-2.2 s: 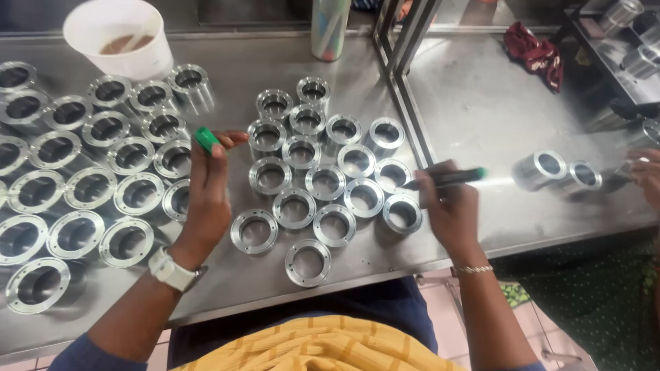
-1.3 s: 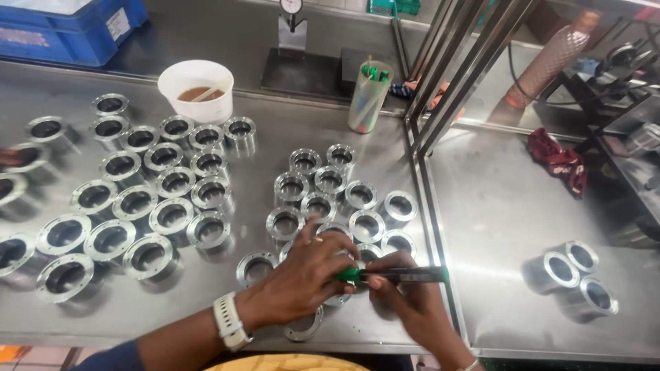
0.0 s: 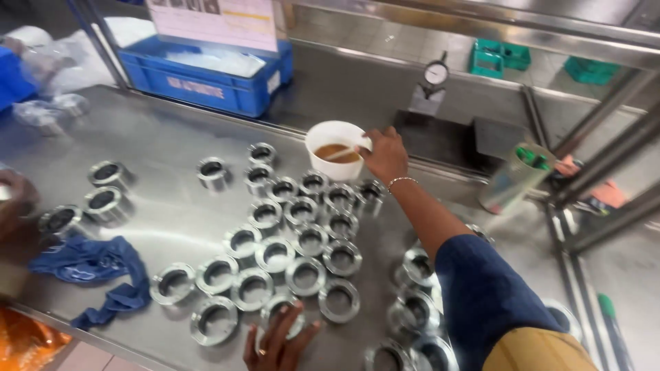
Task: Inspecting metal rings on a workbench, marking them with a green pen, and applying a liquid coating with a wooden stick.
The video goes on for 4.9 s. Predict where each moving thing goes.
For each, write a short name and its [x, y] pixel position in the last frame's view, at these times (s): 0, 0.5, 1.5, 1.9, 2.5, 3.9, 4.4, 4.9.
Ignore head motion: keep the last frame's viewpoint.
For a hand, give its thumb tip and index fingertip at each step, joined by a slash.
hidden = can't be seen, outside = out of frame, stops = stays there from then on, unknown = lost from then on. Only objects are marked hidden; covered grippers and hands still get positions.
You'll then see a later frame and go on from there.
thin pale applicator stick: [345, 153] [331, 144] [472, 264] [478, 345] [474, 340] [495, 370] [504, 367] [465, 293]
shiny flanged metal ring: [415, 311] [415, 311] [415, 311] [415, 311] [415, 311] [415, 311] [413, 322] [259, 300]
left hand: outside/[316, 342] [327, 347]/[323, 328] [335, 319]/[345, 292] [303, 292]/[310, 271] [285, 268]/[287, 244] [350, 327]/[357, 301] [393, 344]/[399, 323] [258, 287]/[251, 281]
right hand: [356, 149]/[366, 134] [353, 139]/[359, 135] [521, 272]/[510, 274] [517, 340]/[510, 333] [507, 332]/[503, 326] [535, 362]/[531, 353] [534, 357]/[530, 352] [491, 282]/[489, 281]

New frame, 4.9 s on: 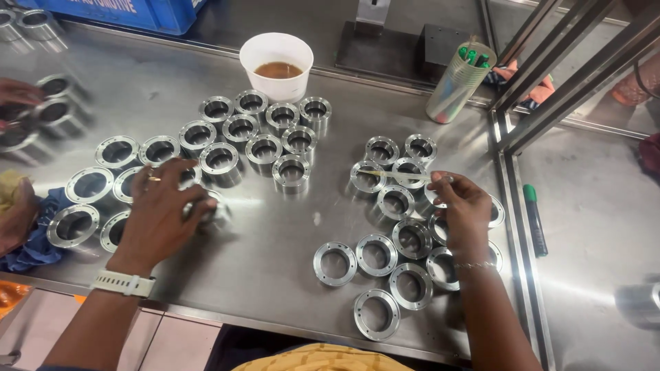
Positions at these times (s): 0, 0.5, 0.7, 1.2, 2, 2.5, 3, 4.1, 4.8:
thin pale applicator stick: [400, 175] [395, 176] [418, 188] [427, 190] [426, 173] [430, 168] [418, 167] [421, 168] [396, 148]
shiny flanged metal ring: [206, 209] [188, 210] stops
shiny flanged metal ring: [368, 176] [368, 176] [368, 176] [372, 178] [335, 184] [228, 226] stops
shiny flanged metal ring: [382, 150] [382, 150] [382, 150] [382, 150] [382, 150] [382, 150] [379, 151] [368, 158] [365, 158]
left hand: [211, 205]/[204, 202] [269, 191]/[267, 186] [321, 201]/[321, 186] [360, 203]/[365, 185] [341, 197]/[324, 190] [328, 169]/[322, 151] [362, 171]/[368, 153] [356, 176]/[357, 164] [351, 178]/[354, 163]
right hand: [434, 176]/[433, 178] [429, 176]/[428, 176] [451, 188]/[450, 189] [458, 188]/[459, 188] [466, 180]/[464, 180] [460, 174]/[459, 172] [439, 167]/[440, 166] [451, 166]/[451, 166] [426, 145]/[426, 145]

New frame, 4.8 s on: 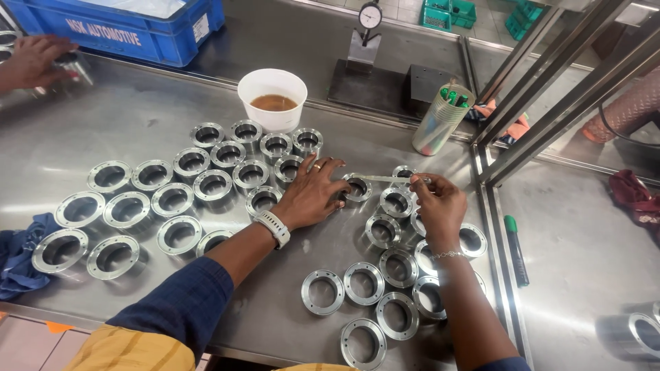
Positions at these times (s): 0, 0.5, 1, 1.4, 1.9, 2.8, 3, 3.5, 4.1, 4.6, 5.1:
thin pale applicator stick: [386, 179] [435, 203] [435, 205] [436, 206] [429, 132] [285, 96] [284, 93] [309, 89] [451, 223] [445, 220] [434, 225]
shiny flanged metal ring: [356, 188] [296, 202] [247, 207] [234, 205] stops
left hand: [342, 207]/[346, 192] [289, 225]/[284, 201] [271, 208]/[254, 201] [336, 215]/[324, 203] [371, 216]/[379, 195] [261, 299]/[259, 284] [262, 298]/[261, 285] [247, 293]/[252, 273] [253, 305]/[260, 286] stops
right hand: [414, 177]/[413, 177] [464, 204]/[461, 204] [461, 205]/[460, 206] [460, 206]/[460, 207] [427, 135]/[428, 133] [297, 85]/[304, 89] [296, 84]/[305, 87] [330, 76]/[331, 81] [484, 227]/[481, 227] [481, 224]/[480, 226] [469, 228]/[467, 229]

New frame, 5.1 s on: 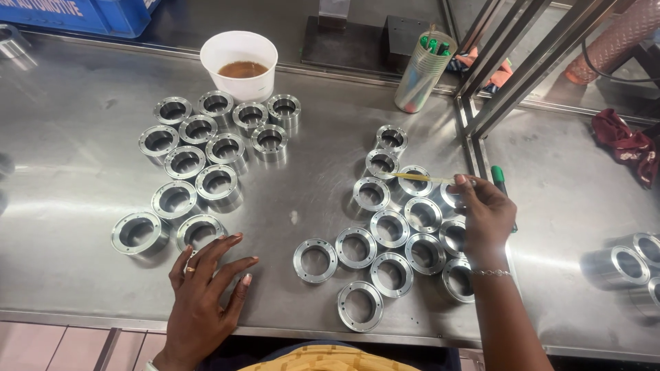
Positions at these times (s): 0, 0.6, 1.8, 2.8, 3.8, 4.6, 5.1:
thin pale applicator stick: [425, 178] [422, 163] [427, 156] [427, 135] [411, 143] [436, 184] [434, 186]
shiny flanged metal ring: [391, 138] [391, 138] [391, 138] [391, 138] [391, 138] [306, 124] [286, 127]
shiny flanged metal ring: [382, 164] [382, 164] [382, 164] [382, 164] [382, 164] [296, 151] [285, 156]
left hand: [249, 279]/[253, 260] [248, 282]/[253, 261] [346, 168]/[364, 155] [343, 160]/[376, 144] [350, 160]/[376, 146] [283, 138]/[298, 128] [280, 157]/[282, 134]
right hand: [460, 177]/[458, 179] [453, 163]/[451, 164] [459, 156]/[457, 158] [459, 132]/[457, 136] [444, 137]/[441, 142] [474, 185]/[472, 186] [469, 187]/[467, 188]

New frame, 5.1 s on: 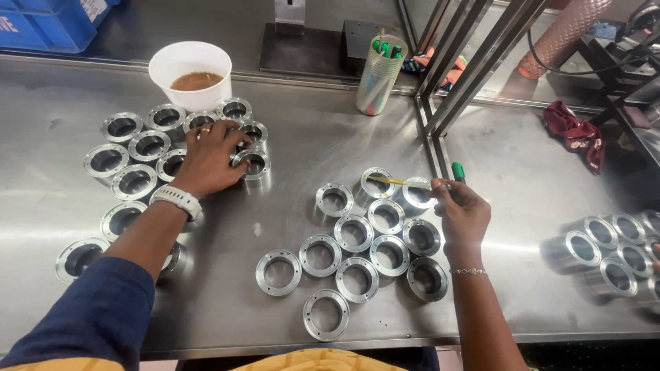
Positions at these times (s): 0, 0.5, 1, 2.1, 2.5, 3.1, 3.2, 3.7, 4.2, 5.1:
thin pale applicator stick: [402, 182] [432, 187] [434, 193] [375, 190] [380, 193] [365, 205] [365, 205] [385, 210] [401, 219] [418, 238]
left hand: [248, 166]/[248, 142] [328, 176]/[328, 155] [345, 195]/[351, 177] [326, 222]/[331, 180] stops
right hand: [435, 181]/[434, 181] [468, 189]/[467, 189] [470, 195]/[469, 195] [408, 189]/[408, 186] [411, 191]/[413, 190] [396, 203]/[396, 201] [396, 203]/[396, 200] [421, 210]/[421, 208] [436, 219]/[434, 217] [457, 242]/[458, 239]

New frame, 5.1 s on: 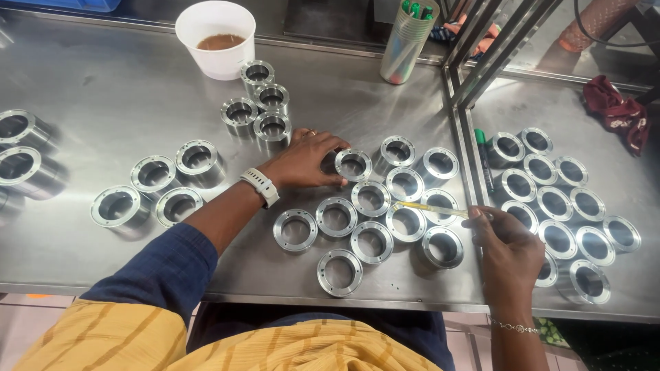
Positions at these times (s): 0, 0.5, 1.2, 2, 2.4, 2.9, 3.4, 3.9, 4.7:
thin pale applicator stick: [434, 208] [424, 212] [412, 213] [472, 198] [439, 187] [437, 188] [468, 207] [465, 199] [462, 187]
shiny flanged metal ring: [179, 206] [179, 206] [179, 206] [206, 218] [186, 209] stops
shiny flanged metal ring: [272, 127] [272, 127] [272, 127] [262, 121] [169, 120] [74, 110] [80, 108] hidden hidden
shiny flanged metal ring: [398, 150] [398, 150] [398, 150] [339, 135] [251, 124] [126, 115] [116, 113] stops
shiny flanged metal ring: [370, 198] [370, 198] [370, 198] [317, 159] [236, 156] [126, 148] [119, 144] stops
shiny flanged metal ring: [239, 112] [239, 112] [239, 112] [234, 105] [182, 90] stops
left hand: [345, 188]/[347, 150] [347, 186]/[347, 144] [353, 184]/[357, 141] [311, 159]/[334, 146] [227, 160]/[242, 136] [117, 154]/[115, 131] [222, 148]/[229, 121] [307, 163]/[317, 143] [316, 181]/[327, 162]
right hand: [475, 213]/[477, 210] [463, 216]/[464, 212] [451, 215]/[453, 212] [516, 209]/[516, 204] [478, 192]/[477, 189] [474, 192]/[473, 190] [507, 213]/[507, 211] [504, 207]/[504, 206] [504, 197]/[503, 195]

